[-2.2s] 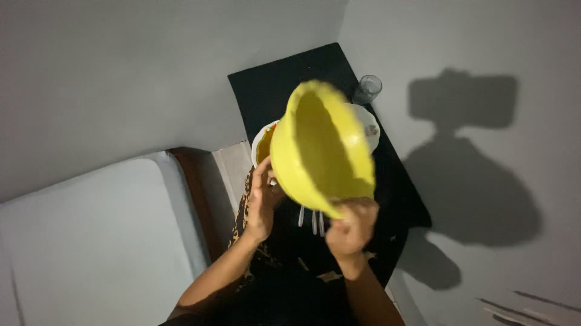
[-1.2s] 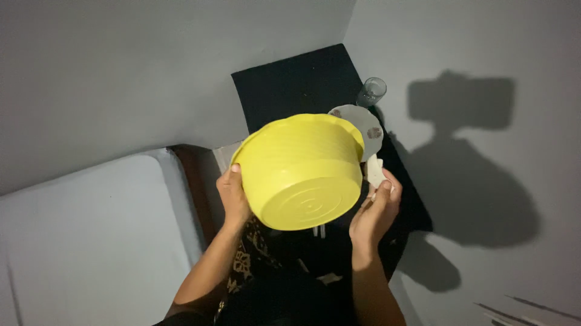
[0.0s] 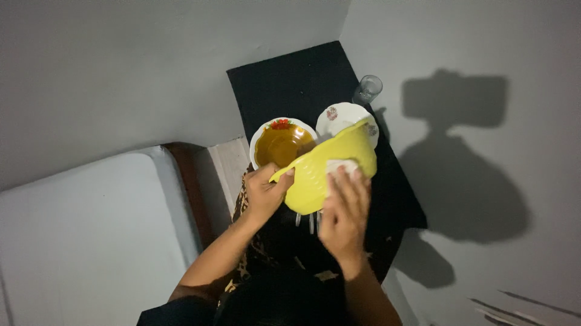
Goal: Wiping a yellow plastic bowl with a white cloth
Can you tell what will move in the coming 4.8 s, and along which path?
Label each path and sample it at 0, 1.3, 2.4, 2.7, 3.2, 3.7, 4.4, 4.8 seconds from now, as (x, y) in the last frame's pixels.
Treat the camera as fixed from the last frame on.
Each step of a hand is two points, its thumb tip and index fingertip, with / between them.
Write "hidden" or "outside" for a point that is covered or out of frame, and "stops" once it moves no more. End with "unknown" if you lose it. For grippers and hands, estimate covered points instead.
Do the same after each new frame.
yellow plastic bowl: (325, 166) (336, 160) (328, 166) (329, 165) (330, 172) (313, 140) (339, 163) (339, 152)
white cloth: (340, 169) (313, 175) (356, 162) (353, 165) (365, 170) (353, 193) (401, 188) (379, 195)
left hand: (290, 169)/(280, 180) (298, 170)/(289, 176) (304, 172)/(293, 183) (305, 171)/(293, 181) (300, 172)/(286, 185) (251, 143)/(270, 136) (276, 160)/(297, 157) (277, 161)/(296, 153)
right hand: (332, 200)/(335, 173) (300, 200)/(308, 175) (331, 182)/(353, 152) (329, 184)/(350, 152) (360, 177)/(372, 146) (352, 207)/(368, 176) (394, 212)/(408, 174) (348, 216)/(383, 197)

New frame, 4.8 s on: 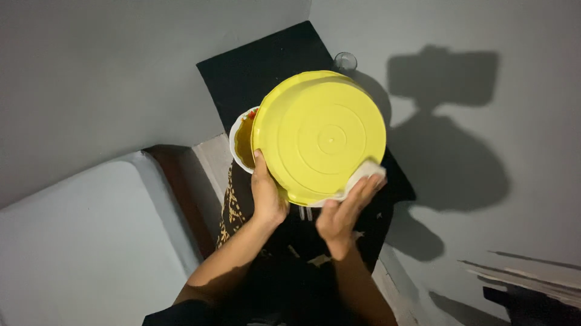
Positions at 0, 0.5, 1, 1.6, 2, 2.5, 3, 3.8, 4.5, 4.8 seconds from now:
yellow plastic bowl: (320, 138) (325, 149) (316, 152) (319, 160) (328, 174) (328, 177) (325, 165) (312, 145) (304, 124) (294, 129)
white cloth: (362, 176) (329, 167) (337, 167) (347, 155) (330, 167) (325, 162) (288, 178) (274, 190) (295, 203) (348, 195)
left hand: (258, 153)/(277, 143) (265, 161)/(285, 160) (264, 163)/(282, 166) (285, 182)/(278, 196) (262, 188)/(284, 189) (268, 178)/(287, 175) (257, 168)/(288, 164) (251, 150)/(274, 143) (235, 150)/(259, 134) (247, 161)/(260, 146)
right hand: (334, 200)/(367, 177) (318, 190)/(334, 151) (327, 178)/(348, 141) (332, 182)/(334, 149) (322, 189)/(318, 168) (324, 189)/(318, 160) (294, 199)/(290, 175) (290, 206)/(279, 192) (310, 203)/(312, 195) (326, 192)/(349, 185)

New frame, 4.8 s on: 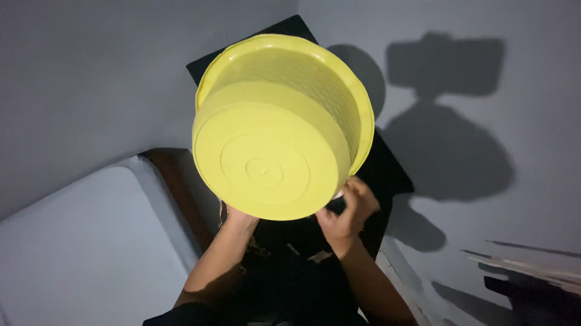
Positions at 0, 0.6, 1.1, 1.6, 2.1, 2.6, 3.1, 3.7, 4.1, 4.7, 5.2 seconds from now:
yellow plastic bowl: (282, 127) (289, 136) (299, 138) (313, 151) (309, 149) (311, 167) (305, 158) (303, 150) (302, 148) (304, 149) (307, 155)
white cloth: (340, 193) (359, 186) (369, 170) (386, 172) (378, 165) (366, 164) (351, 169) (316, 177) (303, 181) (332, 155) (335, 157)
left hand: (236, 162)/(249, 146) (250, 167)/(255, 155) (230, 159)/(246, 138) (237, 161)/(269, 149) (239, 156)/(270, 153) (249, 159)/(272, 166) (245, 158)/(268, 162) (246, 155)/(269, 155) (246, 152)/(267, 155) (252, 150)/(271, 159) (260, 151)/(278, 159)
right hand: (317, 190)/(339, 183) (348, 175)/(358, 174) (359, 174)/(370, 160) (377, 196)/(385, 170) (380, 168)/(373, 155) (365, 178)/(366, 156) (343, 181)/(357, 164) (319, 183)/(312, 165) (308, 185)/(306, 159) (326, 165)/(332, 136) (332, 165)/(342, 136)

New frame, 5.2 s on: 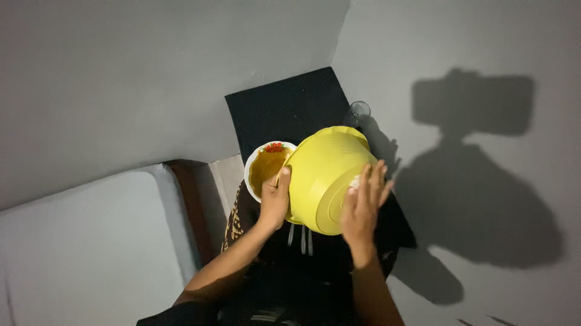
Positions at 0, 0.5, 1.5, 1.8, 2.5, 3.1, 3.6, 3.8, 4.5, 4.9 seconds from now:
yellow plastic bowl: (328, 179) (333, 179) (324, 163) (328, 176) (332, 173) (325, 169) (330, 168) (326, 167) (331, 170) (321, 165)
white cloth: (355, 183) (348, 185) (327, 195) (361, 185) (335, 196) (314, 211) (319, 214) (337, 199) (354, 188) (335, 197)
left hand: (286, 170)/(300, 179) (287, 167)/(303, 172) (270, 159)/(289, 164) (281, 165)/(296, 175) (282, 165)/(297, 170) (282, 164)/(294, 171) (287, 168)/(297, 175) (281, 164)/(293, 170) (282, 168)/(296, 172) (275, 163)/(289, 166)
right hand: (351, 190)/(364, 165) (341, 192)/(355, 166) (329, 209)/(335, 187) (360, 193)/(364, 177) (337, 204)/(333, 194) (317, 214)/(323, 204) (323, 213)/(326, 203) (339, 202)/(339, 194) (351, 192)/(353, 182) (336, 201)/(342, 190)

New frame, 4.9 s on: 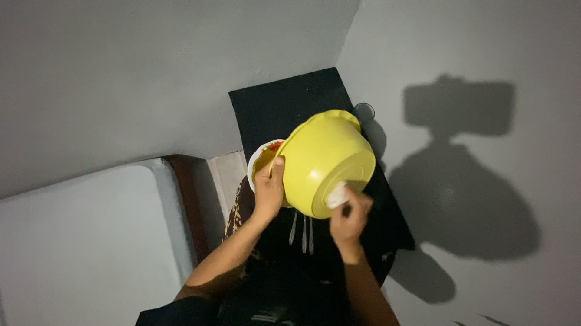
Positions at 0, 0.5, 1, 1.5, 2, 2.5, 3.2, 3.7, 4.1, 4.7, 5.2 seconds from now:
yellow plastic bowl: (324, 163) (327, 172) (327, 175) (327, 179) (328, 190) (323, 175) (319, 154) (316, 154) (317, 152) stops
white cloth: (337, 195) (347, 188) (354, 184) (346, 190) (378, 187) (378, 212) (361, 207) (357, 203) (354, 205) (322, 214) (314, 210)
left hand: (279, 159)/(292, 163) (285, 165)/(296, 169) (295, 171)/(300, 178) (299, 174)/(296, 186) (289, 179)/(289, 192) (263, 156)/(281, 153) (257, 153)/(280, 146) (257, 154)/(276, 148) (258, 154)/(280, 147) (262, 157)/(285, 149) (262, 157)/(283, 147)
right hand: (337, 199)/(344, 188) (345, 194)/(349, 182) (350, 187)/(357, 174) (342, 191)/(349, 179) (378, 191)/(379, 184) (372, 219)/(379, 205) (352, 207)/(368, 201) (346, 205)/(362, 201) (343, 204)/(360, 200) (324, 207)/(336, 207) (314, 206)/(325, 206)

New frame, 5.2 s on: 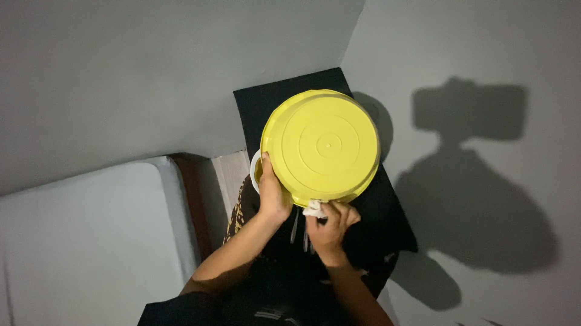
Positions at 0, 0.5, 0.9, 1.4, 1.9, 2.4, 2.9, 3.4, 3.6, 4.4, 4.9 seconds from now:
yellow plastic bowl: (320, 148) (324, 148) (326, 155) (333, 175) (320, 156) (323, 153) (319, 147) (319, 146) (321, 146) (334, 152) (330, 151)
white cloth: (315, 209) (322, 208) (383, 192) (404, 176) (383, 181) (377, 196) (362, 201) (361, 205) (361, 205) (382, 208) (385, 201)
left hand: (265, 155)/(286, 146) (267, 155)/(290, 146) (265, 154)/(292, 148) (273, 161)/(296, 165) (260, 158)/(283, 151) (261, 154)/(285, 146) (266, 154)/(283, 144) (267, 153)/(284, 144) (264, 151)/(283, 143) (269, 156)/(293, 148) (266, 154)/(291, 146)
right hand: (315, 206)/(326, 206) (321, 206)/(330, 202) (379, 190)/(381, 194) (401, 176)/(398, 178) (377, 185)/(381, 183) (370, 196)/(375, 191) (356, 201)/(365, 194) (354, 202)/(363, 196) (354, 203)/(364, 196) (372, 208)/(381, 198) (372, 204)/(380, 194)

